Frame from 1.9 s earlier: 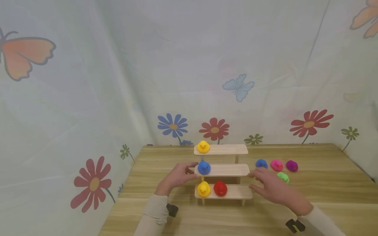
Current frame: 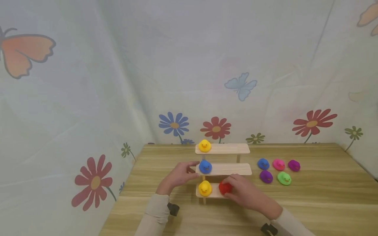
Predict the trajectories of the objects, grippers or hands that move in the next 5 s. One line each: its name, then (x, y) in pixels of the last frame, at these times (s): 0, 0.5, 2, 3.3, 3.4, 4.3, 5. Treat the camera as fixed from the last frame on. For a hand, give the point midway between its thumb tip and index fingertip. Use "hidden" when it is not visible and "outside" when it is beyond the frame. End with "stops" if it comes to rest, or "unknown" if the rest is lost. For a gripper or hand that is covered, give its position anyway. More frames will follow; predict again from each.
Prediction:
red rubber duck: (226, 188) (240, 185) (295, 175) (301, 180) (301, 181) (300, 179) (299, 179)
right hand: (219, 188) (234, 184) (286, 173) (293, 179) (293, 180) (292, 178) (290, 175)

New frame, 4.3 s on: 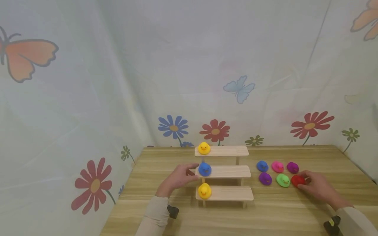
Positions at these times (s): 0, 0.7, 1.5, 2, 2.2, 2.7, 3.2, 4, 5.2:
yellow rubber duck: (204, 148) (204, 148) (204, 148) (204, 148) (204, 148) (204, 148) (204, 148) (206, 150) (252, 158)
right hand: (291, 180) (289, 177) (260, 167) (232, 160) (222, 157) (204, 150) (199, 148) (200, 150) (245, 158)

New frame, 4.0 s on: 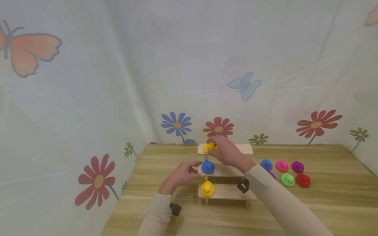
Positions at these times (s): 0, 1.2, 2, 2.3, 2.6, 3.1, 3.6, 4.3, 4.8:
yellow rubber duck: (210, 147) (256, 157) (271, 176) (273, 184) (273, 189) (274, 192) stops
right hand: (203, 147) (249, 156) (264, 177) (265, 184) (266, 188) (267, 191) (268, 193) (268, 192) (265, 181)

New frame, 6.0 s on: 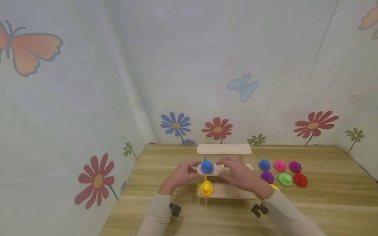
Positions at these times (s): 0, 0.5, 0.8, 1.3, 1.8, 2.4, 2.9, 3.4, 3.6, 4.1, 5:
blue rubber duck: (207, 167) (207, 167) (207, 167) (209, 167) (216, 168) (242, 168) (271, 172) (292, 181) (294, 185) (296, 193) (293, 193)
right hand: (213, 169) (202, 168) (201, 168) (202, 167) (208, 168) (236, 169) (266, 173) (284, 180) (286, 185) (287, 194) (285, 193)

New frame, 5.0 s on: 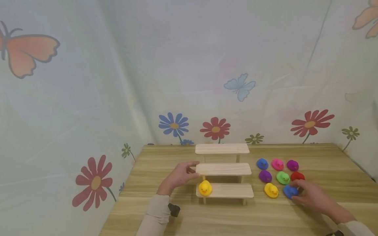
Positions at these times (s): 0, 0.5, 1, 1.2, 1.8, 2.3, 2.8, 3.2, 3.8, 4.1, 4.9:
yellow rubber duck: (205, 188) (205, 188) (205, 188) (205, 188) (205, 188) (205, 188) (205, 188) (205, 189) (210, 190) (220, 188) (255, 179)
right hand: (283, 192) (282, 190) (268, 187) (257, 188) (232, 190) (212, 191) (201, 188) (199, 188) (204, 189) (215, 187) (250, 180)

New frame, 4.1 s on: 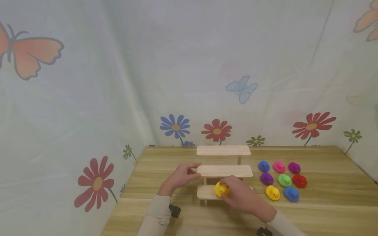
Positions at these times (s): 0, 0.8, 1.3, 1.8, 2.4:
yellow rubber duck: (221, 189) (257, 181) (291, 183) (313, 188) (318, 195)
right hand: (216, 189) (251, 181) (284, 181) (306, 188) (310, 194)

